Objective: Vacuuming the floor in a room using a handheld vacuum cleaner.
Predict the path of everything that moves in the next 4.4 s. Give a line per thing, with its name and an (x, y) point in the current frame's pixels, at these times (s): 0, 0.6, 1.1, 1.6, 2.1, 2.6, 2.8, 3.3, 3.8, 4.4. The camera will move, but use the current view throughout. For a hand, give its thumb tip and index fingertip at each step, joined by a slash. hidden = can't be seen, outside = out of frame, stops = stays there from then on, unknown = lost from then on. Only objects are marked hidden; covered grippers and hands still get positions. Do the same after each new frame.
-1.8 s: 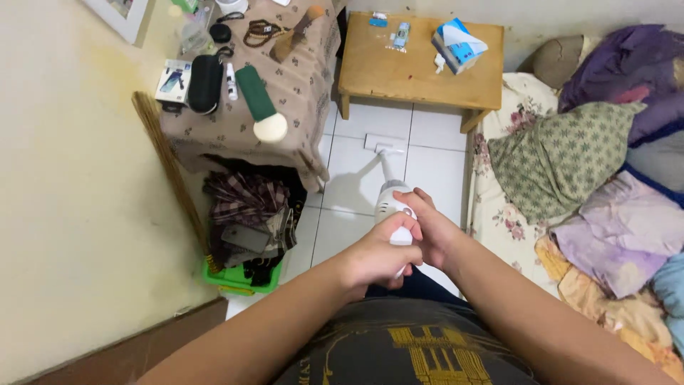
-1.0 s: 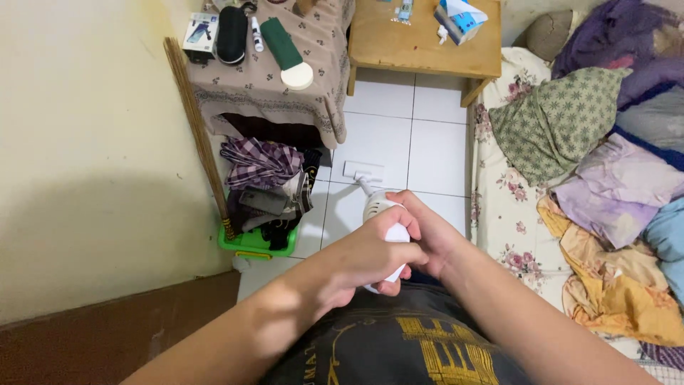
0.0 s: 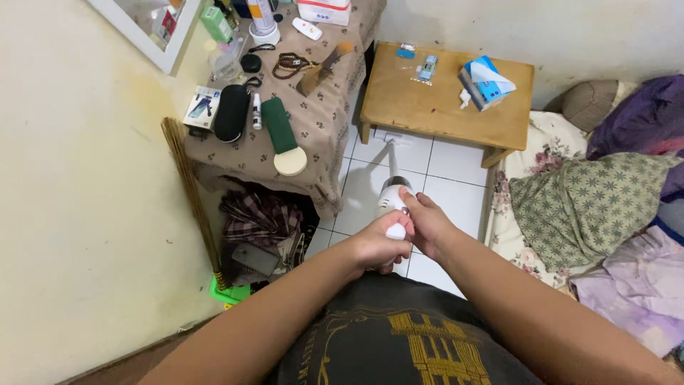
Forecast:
white stick vacuum cleaner: (394, 196) (366, 262) (302, 368) (313, 334) (360, 235) (361, 243) (346, 290) outside outside outside
left hand: (406, 254)/(410, 235) (386, 323)/(384, 306) outside outside (374, 308)/(377, 281) (381, 315)/(384, 286) (365, 368)/(369, 336) outside outside outside
right hand: (402, 189)/(412, 197) (373, 245)/(354, 269) (322, 337)/(297, 370) (331, 311)/(311, 336) (369, 226)/(372, 227) (368, 235)/(371, 232) (357, 274)/(343, 287) outside outside outside

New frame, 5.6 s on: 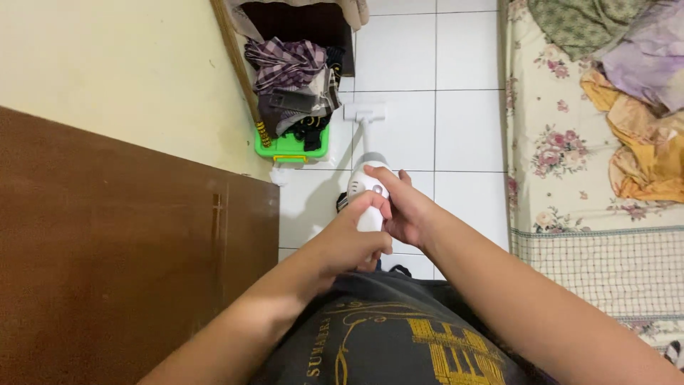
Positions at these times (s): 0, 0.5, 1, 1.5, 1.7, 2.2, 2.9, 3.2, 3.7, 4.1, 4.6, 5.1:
white stick vacuum cleaner: (370, 180) (393, 251) (397, 178) (388, 153) (392, 165) (445, 236) (422, 159) (401, 119) (403, 157) (441, 261) (458, 287) (424, 160)
left hand: (388, 248)/(386, 219) (430, 324)/(423, 289) (425, 243)/(422, 215) (406, 218)/(407, 193) (401, 211)/(409, 201) (427, 267)/(448, 249) (414, 219)/(450, 170) (389, 178)/(424, 139) (396, 211)/(422, 176) (442, 312)/(481, 269) (458, 325)/(494, 302) (413, 208)/(452, 177)
right hand: (371, 169)/(402, 175) (401, 222)/(376, 250) (404, 170)/(387, 188) (389, 156)/(431, 172) (393, 166)/(437, 182) (448, 243)/(471, 224) (432, 174)/(417, 175) (412, 142)/(396, 144) (405, 191)/(421, 184) (439, 315)/(467, 276) (463, 342)/(474, 300) (408, 202)/(443, 176)

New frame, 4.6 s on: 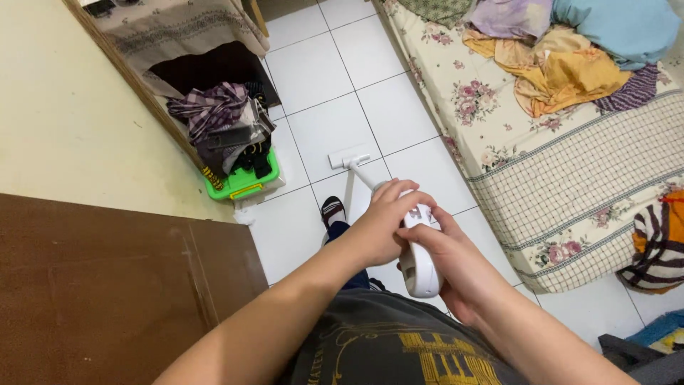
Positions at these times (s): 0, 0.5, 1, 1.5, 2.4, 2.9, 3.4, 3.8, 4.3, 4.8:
white stick vacuum cleaner: (395, 199) (341, 117) (327, 95) (395, 142) (444, 144) (414, 93) (454, 116) (551, 146) (496, 118) (457, 82)
left hand: (412, 238)/(430, 204) (349, 162)/(370, 124) (326, 146)/(351, 109) (406, 191)/(419, 147) (448, 191)/(466, 147) (416, 125)/(433, 97) (461, 160)/(471, 118) (538, 184)/(555, 141) (492, 165)/(506, 119) (449, 129)/(469, 85)
right hand: (401, 227)/(412, 205) (333, 147)/(362, 124) (316, 129)/(336, 112) (395, 178)/(414, 146) (450, 179)/(458, 144) (415, 112)/(433, 96) (469, 138)/(476, 114) (590, 161)/(559, 135) (521, 142)/(508, 110) (466, 108)/(472, 80)

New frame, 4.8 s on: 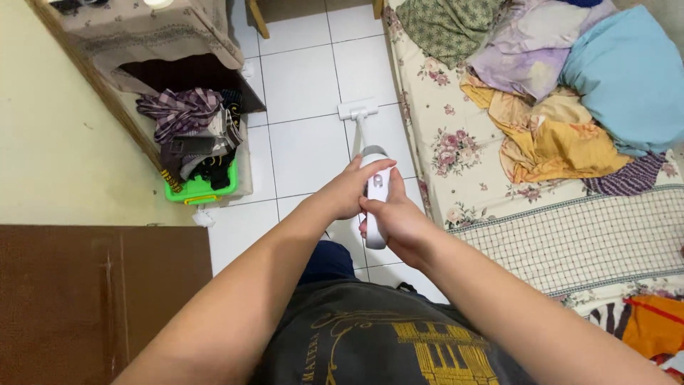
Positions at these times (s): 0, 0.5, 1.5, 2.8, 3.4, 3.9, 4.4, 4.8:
white stick vacuum cleaner: (375, 165) (443, 249) (435, 155) outside (418, 38) outside outside outside
left hand: (369, 205)/(394, 164) (449, 273)/(460, 229) (430, 201)/(449, 151) outside outside/(454, 29) outside outside outside
right hand: (363, 203)/(389, 165) (447, 287)/(443, 240) (431, 187)/(453, 153) outside (429, 41)/(443, 29) outside outside outside

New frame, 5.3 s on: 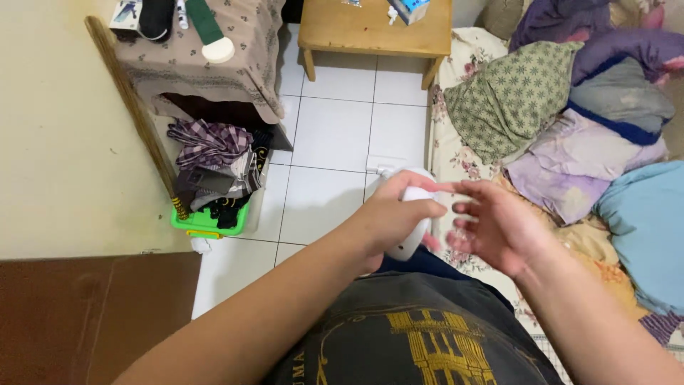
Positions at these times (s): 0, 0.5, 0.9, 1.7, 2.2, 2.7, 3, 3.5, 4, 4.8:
white stick vacuum cleaner: (408, 186) (413, 115) (432, 62) (407, 131) (386, 192) (399, 117) (411, 71) (409, 73) (358, 143) (366, 116)
left hand: (442, 208)/(438, 189) (444, 133)/(444, 124) (456, 83)/(453, 76) (438, 142)/(436, 146) (426, 210)/(418, 217) (433, 141)/(424, 147) (437, 86)/(430, 96) (438, 88)/(433, 98) (393, 153)/(387, 161) (388, 133)/(388, 141)
right hand: (464, 186)/(441, 192) (429, 104)/(414, 126) (437, 61)/(425, 80) (422, 117)/(401, 140) (408, 173)/(384, 198) (413, 112)/(386, 141) (419, 69)/(397, 98) (418, 70)/(395, 102) (373, 130)/(353, 160) (376, 115)/(354, 142)

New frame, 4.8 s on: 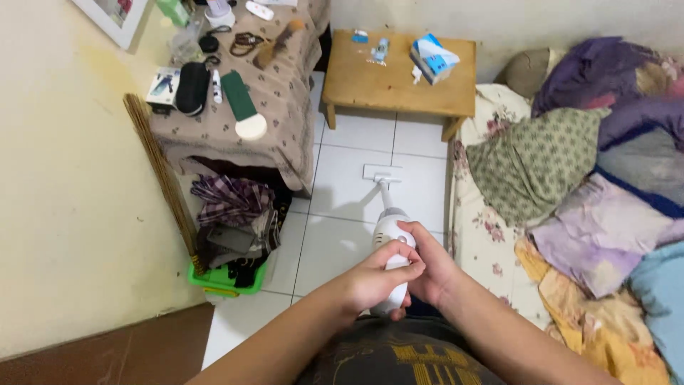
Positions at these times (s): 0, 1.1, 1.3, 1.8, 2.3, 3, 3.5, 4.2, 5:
white stick vacuum cleaner: (393, 229) (396, 215) (369, 265) (333, 328) (386, 210) (398, 173) (331, 287) (331, 263) (385, 177)
left hand: (421, 263)/(420, 264) (421, 238)/(417, 242) (400, 296)/(396, 296) (359, 383)/(354, 374) (412, 234)/(408, 241) (418, 190)/(416, 197) (351, 328)/(352, 320) (355, 299)/(353, 298) (404, 198)/(400, 203)
right hand: (403, 223)/(379, 248) (407, 203)/(382, 228) (388, 248)/(361, 271) (355, 305)/(327, 330) (401, 202)/(375, 228) (415, 167)/(396, 189) (346, 272)/(325, 297) (347, 253)/(331, 278) (395, 172)/(407, 182)

